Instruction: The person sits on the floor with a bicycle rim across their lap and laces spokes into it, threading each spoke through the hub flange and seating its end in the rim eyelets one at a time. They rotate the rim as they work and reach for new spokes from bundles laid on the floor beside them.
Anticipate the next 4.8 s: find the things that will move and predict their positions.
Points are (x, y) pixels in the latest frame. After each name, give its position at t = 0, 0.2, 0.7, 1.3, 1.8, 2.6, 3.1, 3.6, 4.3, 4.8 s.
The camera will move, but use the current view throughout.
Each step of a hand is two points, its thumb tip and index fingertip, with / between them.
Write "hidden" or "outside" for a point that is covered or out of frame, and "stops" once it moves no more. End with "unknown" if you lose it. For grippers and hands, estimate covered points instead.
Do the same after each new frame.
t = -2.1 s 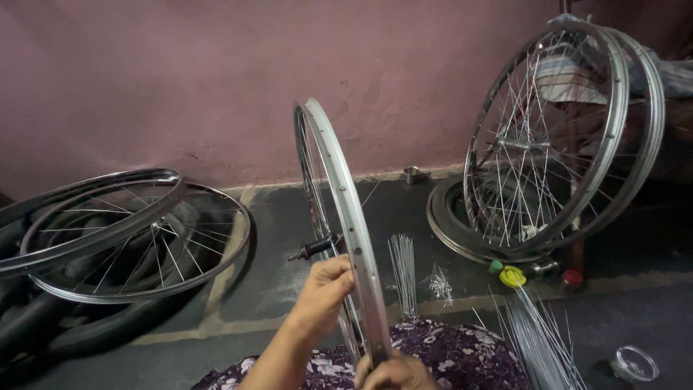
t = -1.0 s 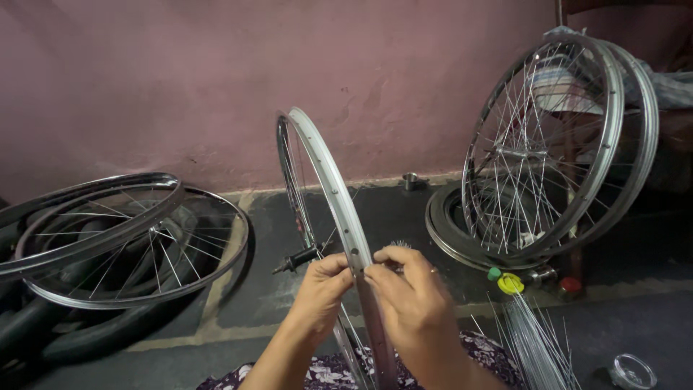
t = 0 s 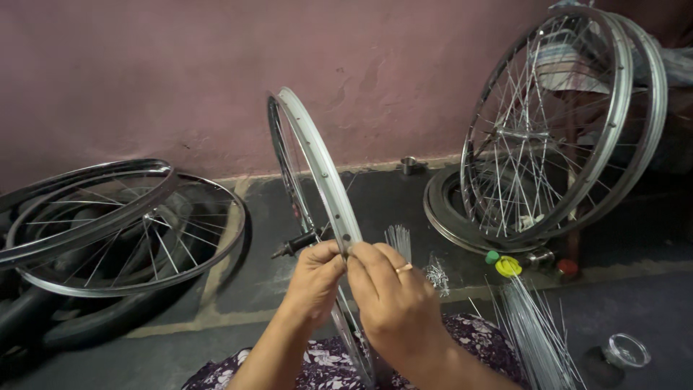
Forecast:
partly laced silver bicycle wheel with black hub: (319, 230) (318, 233) (315, 233) (318, 235) (314, 235) (314, 235) (315, 234) (321, 231) (288, 216) (291, 219)
left hand: (349, 256)/(358, 251) (346, 261)/(354, 250) (339, 262)/(352, 252) (341, 261)/(353, 260) (334, 262)/(350, 266) (330, 261)/(346, 260) (330, 259)/(344, 254) (371, 284)/(323, 229) (203, 259)/(223, 202) (229, 257)/(236, 218)
right hand: (359, 277)/(353, 254) (365, 282)/(355, 258) (362, 287)/(351, 261) (402, 325)/(391, 293) (400, 299)/(397, 286) (396, 301)/(391, 289) (394, 302)/(389, 289) (387, 307)/(384, 290) (358, 273)/(367, 257) (324, 209)/(319, 193)

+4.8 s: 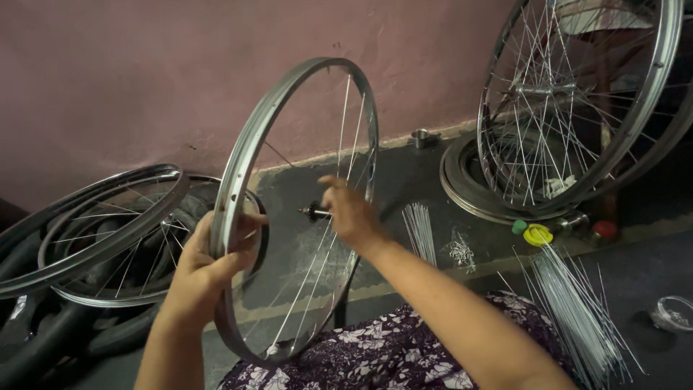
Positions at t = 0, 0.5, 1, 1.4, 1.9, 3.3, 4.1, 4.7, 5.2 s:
partly laced silver bicycle wheel with black hub: (303, 211) (305, 216) (304, 217) (307, 220) (307, 225) (288, 216) (340, 217) (347, 217) (336, 224)
left hand: (244, 258)/(247, 217) (266, 274)/(259, 235) (277, 308)/(259, 265) (304, 333)/(276, 306) (273, 293)/(277, 259) (251, 351)/(245, 323) (414, 305)/(406, 280) (389, 276)/(392, 274) (379, 275)/(386, 277)
right hand: (337, 196)/(330, 180) (305, 214)/(299, 207) (302, 205)/(302, 198) (308, 214)/(298, 211) (313, 254)/(305, 247) (472, 264)/(472, 262) (408, 372)/(395, 366) (408, 380)/(404, 378) (439, 349)/(435, 346)

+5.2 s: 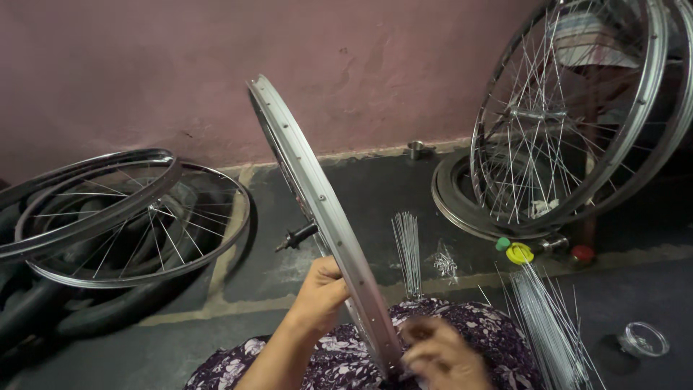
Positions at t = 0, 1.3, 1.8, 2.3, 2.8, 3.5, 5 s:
left hand: (360, 280)/(366, 283) (359, 271)/(369, 267) (356, 270)/(366, 267) (358, 268)/(367, 265) (361, 273)/(370, 264) (359, 269)/(371, 273) (357, 271)/(370, 272)
right hand: (411, 360)/(408, 356) (367, 284)/(369, 273) (364, 284)/(365, 274) (367, 283)/(370, 271) (375, 293)/(371, 273) (379, 327)/(391, 291) (375, 382)/(371, 341)

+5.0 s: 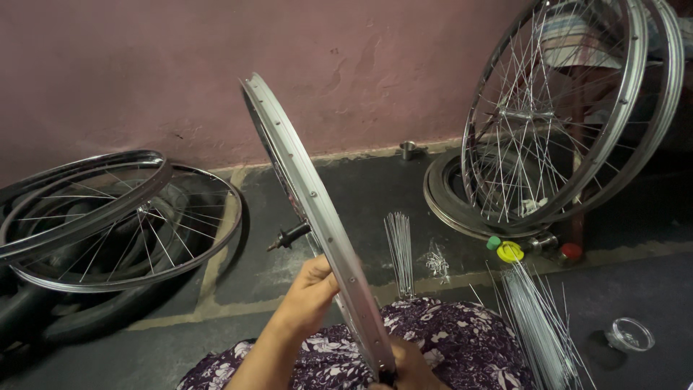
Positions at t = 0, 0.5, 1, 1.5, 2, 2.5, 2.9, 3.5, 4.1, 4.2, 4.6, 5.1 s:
partly laced silver bicycle wheel with black hub: (316, 225) (317, 225) (320, 223) (324, 222) (284, 220) (282, 206) (319, 201) (270, 206) (242, 207) (245, 205) (252, 210) (254, 212)
left hand: (347, 273)/(360, 273) (351, 274)/(359, 270) (351, 269)/(365, 253) (343, 254)/(362, 245) (249, 193)/(218, 145) (229, 161)/(213, 100) (311, 99)/(287, 71) (241, 95)/(226, 79) (209, 84)/(195, 91) (200, 89)/(184, 90) (194, 108)/(179, 92) (186, 108)/(171, 92)
right hand: (367, 383)/(362, 342) (368, 381)/(363, 339) (367, 379)/(366, 341) (367, 371)/(363, 341) (356, 387)/(347, 353) (355, 379)/(349, 351) (360, 375)/(354, 364) (360, 379)/(354, 366) (361, 384)/(355, 372) (357, 375)/(352, 360) (298, 321)/(277, 349) (299, 330)/(295, 332)

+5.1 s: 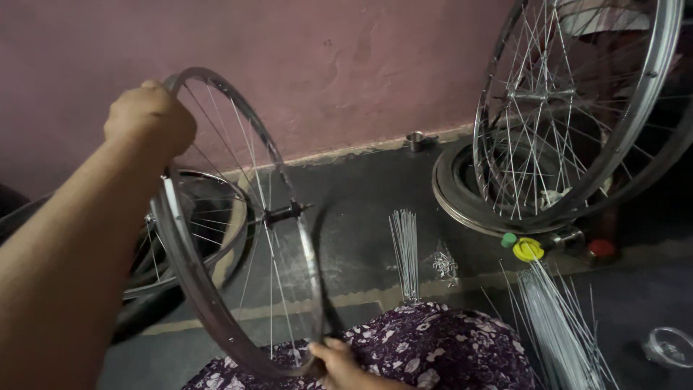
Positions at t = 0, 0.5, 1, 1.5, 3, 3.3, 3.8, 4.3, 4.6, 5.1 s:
partly laced silver bicycle wheel with black hub: (249, 218) (262, 214) (261, 224) (256, 225) (260, 207) (256, 212) (252, 230) (246, 242) stops
single thin steel spoke: hidden hidden hidden hidden (427, 258) (431, 226) (366, 246) (349, 261) (265, 265) (166, 303)
left hand: (168, 118)/(155, 102) (197, 96)/(175, 100) (184, 122)/(162, 124) (189, 124)/(168, 128) (204, 104)/(186, 89) (199, 113)/(183, 96) (163, 185)/(152, 155) (279, 276)/(282, 268) (259, 264)/(263, 263) (72, 326)/(77, 327)
right hand: (303, 335)/(300, 336) (338, 306)/(347, 305) (336, 174)/(360, 172) (373, 182)/(373, 183) (422, 265)/(436, 265) (426, 233)/(425, 235) (332, 254)/(338, 251) (318, 271)/(319, 266) (316, 271)/(328, 232) (317, 265)/(337, 224)

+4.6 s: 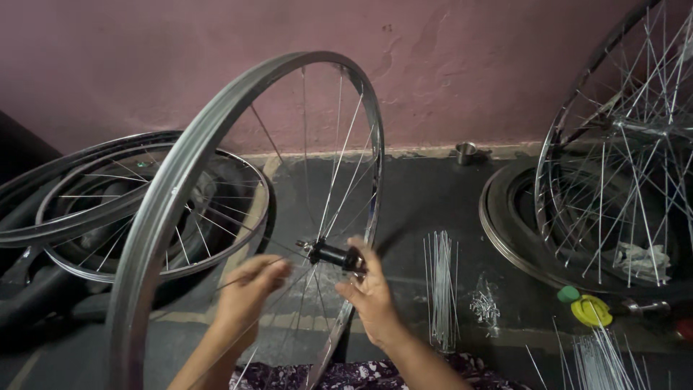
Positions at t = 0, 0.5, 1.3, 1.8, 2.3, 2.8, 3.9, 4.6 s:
partly laced silver bicycle wheel with black hub: (271, 238) (266, 239) (260, 237) (259, 237) (257, 235) stops
single thin steel spoke: (284, 271) (177, 285) (224, 271) (237, 265) (251, 263) (243, 263) (259, 260) (257, 263)
left hand: (278, 269)/(282, 267) (80, 298)/(86, 299) (172, 272)/(177, 270) (186, 262)/(189, 259) (183, 259)/(186, 258) (190, 256)/(191, 253) (212, 249)/(203, 244) (206, 253)/(193, 249)

